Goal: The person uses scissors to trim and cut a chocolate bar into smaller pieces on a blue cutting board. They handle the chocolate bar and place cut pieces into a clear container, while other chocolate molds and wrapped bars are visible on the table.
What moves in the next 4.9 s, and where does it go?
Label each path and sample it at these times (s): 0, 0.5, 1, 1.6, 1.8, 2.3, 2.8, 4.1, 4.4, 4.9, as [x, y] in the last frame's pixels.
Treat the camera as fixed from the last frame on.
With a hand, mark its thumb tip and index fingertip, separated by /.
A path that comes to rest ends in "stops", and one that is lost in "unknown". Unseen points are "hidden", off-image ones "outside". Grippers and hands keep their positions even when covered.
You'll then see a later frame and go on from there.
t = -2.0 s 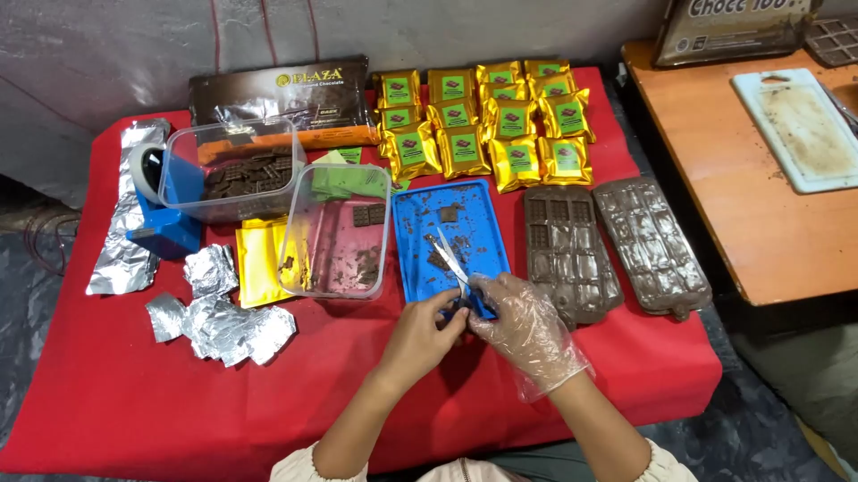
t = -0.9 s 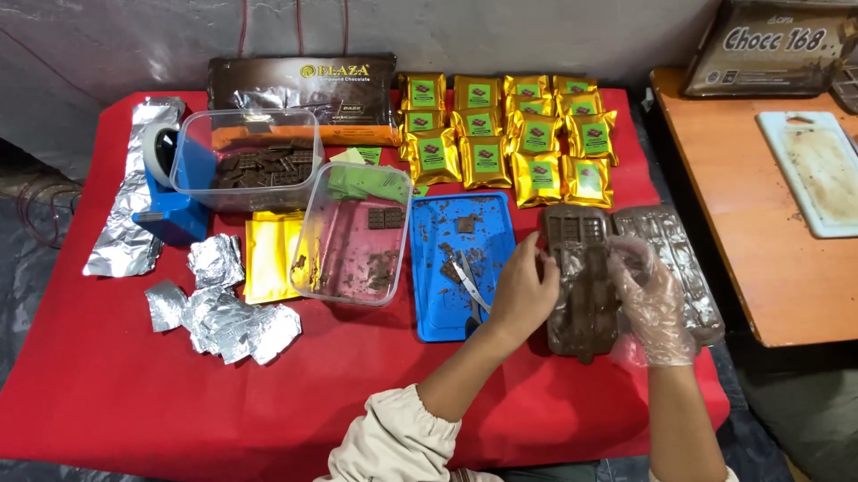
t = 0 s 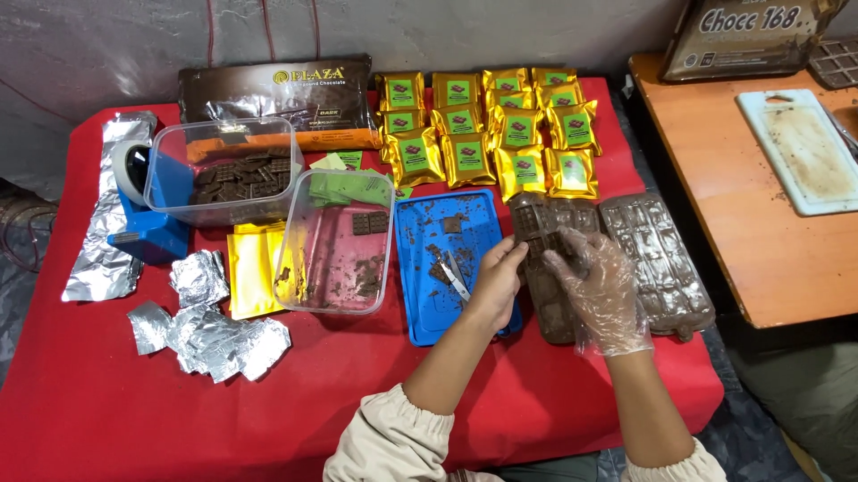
black-handled scissors: [461, 288] [461, 288] [461, 288] [461, 288] [461, 288] [491, 282] [484, 294] [472, 291] stops
small chocolate bar: hidden [589, 242] [555, 257] [462, 257] [450, 247] [441, 252] [441, 228] [453, 246] stops
left hand: [525, 244]/[527, 233] [541, 257]/[530, 227] [526, 268]/[530, 241] [460, 263]/[457, 263] [446, 252]/[445, 255] [438, 258]/[439, 256] [439, 231]/[437, 232] [451, 250]/[446, 254] stops
right hand: [543, 253]/[559, 233] [598, 234]/[599, 227] [571, 263]/[574, 245] [471, 268]/[478, 252] [466, 333]/[469, 293] [495, 320]/[498, 286] [461, 317]/[470, 299] [454, 320]/[463, 306] stops

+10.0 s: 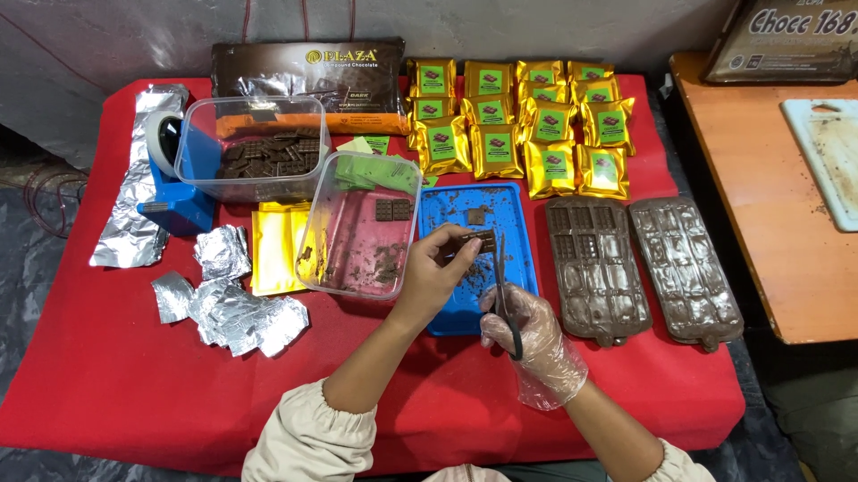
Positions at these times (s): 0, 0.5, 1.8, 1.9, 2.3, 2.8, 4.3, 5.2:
left hand: [478, 239]/[482, 243] [479, 245]/[482, 244] [471, 239]/[471, 235] [476, 244]/[474, 240] [480, 246]/[476, 243] [485, 249]/[479, 246] [488, 253]/[482, 250] [484, 247]/[482, 247]

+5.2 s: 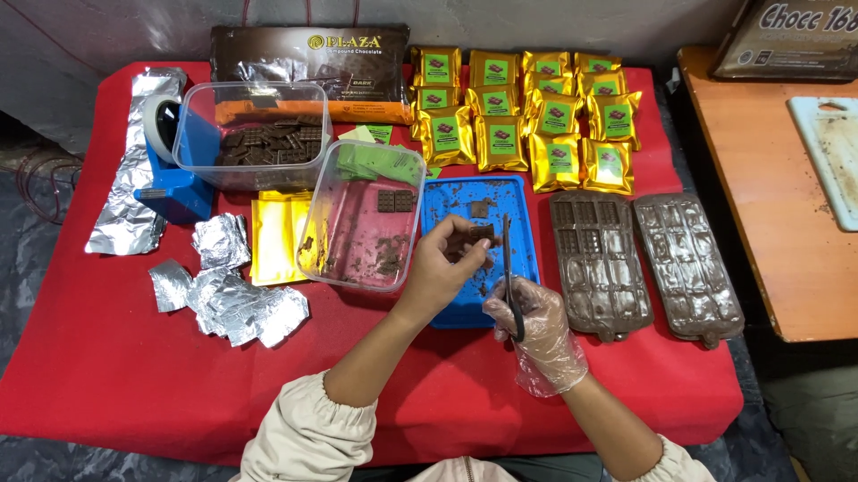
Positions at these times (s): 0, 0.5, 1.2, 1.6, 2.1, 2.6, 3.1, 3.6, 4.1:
left hand: [488, 240]/[486, 239] [484, 238]/[484, 246] [486, 242]/[485, 246] [486, 243]/[485, 246] [477, 233]/[479, 235] [483, 236]/[480, 244] [483, 238]/[478, 248] [485, 238]/[479, 249] [472, 229]/[471, 233]

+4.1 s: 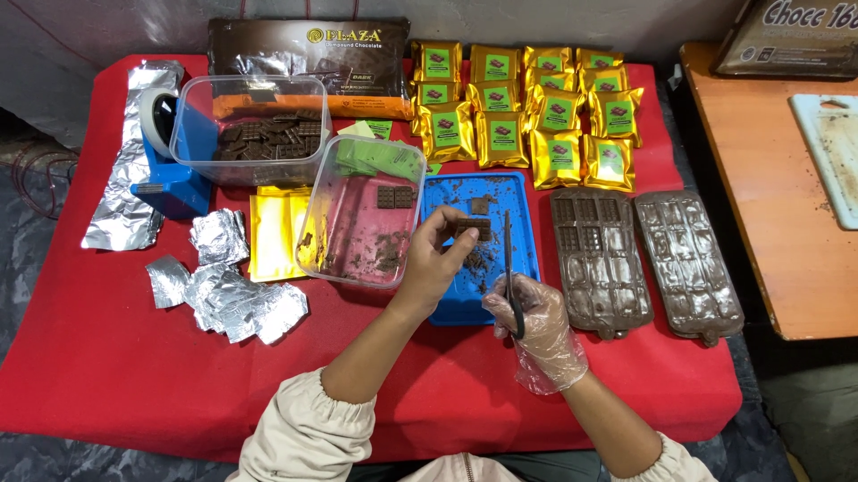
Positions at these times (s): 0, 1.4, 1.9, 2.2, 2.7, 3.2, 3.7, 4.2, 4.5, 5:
left hand: [473, 225]/[471, 229] [492, 236]/[486, 230] [490, 236]/[484, 233] [478, 232]/[478, 234] [478, 223]/[476, 236] [482, 230]/[476, 242] [482, 229]/[477, 240] [475, 228]/[477, 231] [479, 226]/[483, 229] [488, 234]/[483, 232]

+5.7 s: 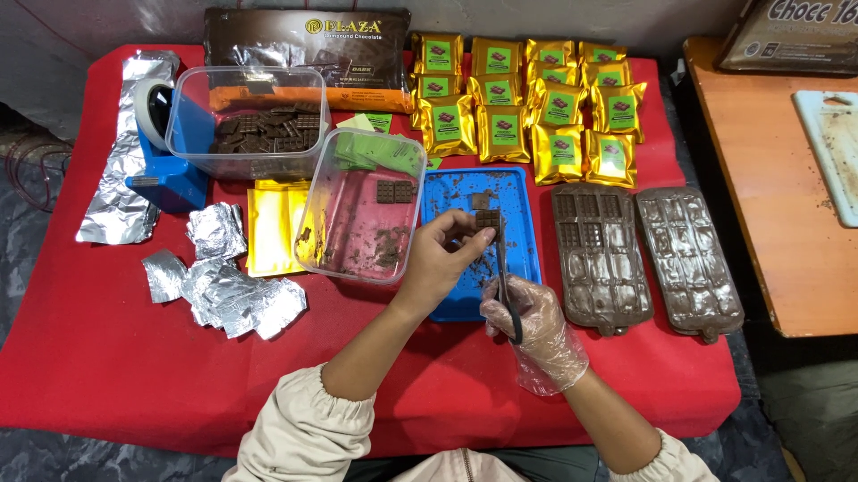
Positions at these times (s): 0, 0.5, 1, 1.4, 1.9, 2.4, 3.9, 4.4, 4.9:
right hand: [477, 304]/[484, 304] [477, 302]/[487, 305] [481, 300]/[489, 301] [481, 303]/[487, 301] [483, 297]/[490, 300] [488, 289]/[497, 290] [480, 296]/[491, 303] [484, 293]/[494, 296] [477, 301]/[483, 303]

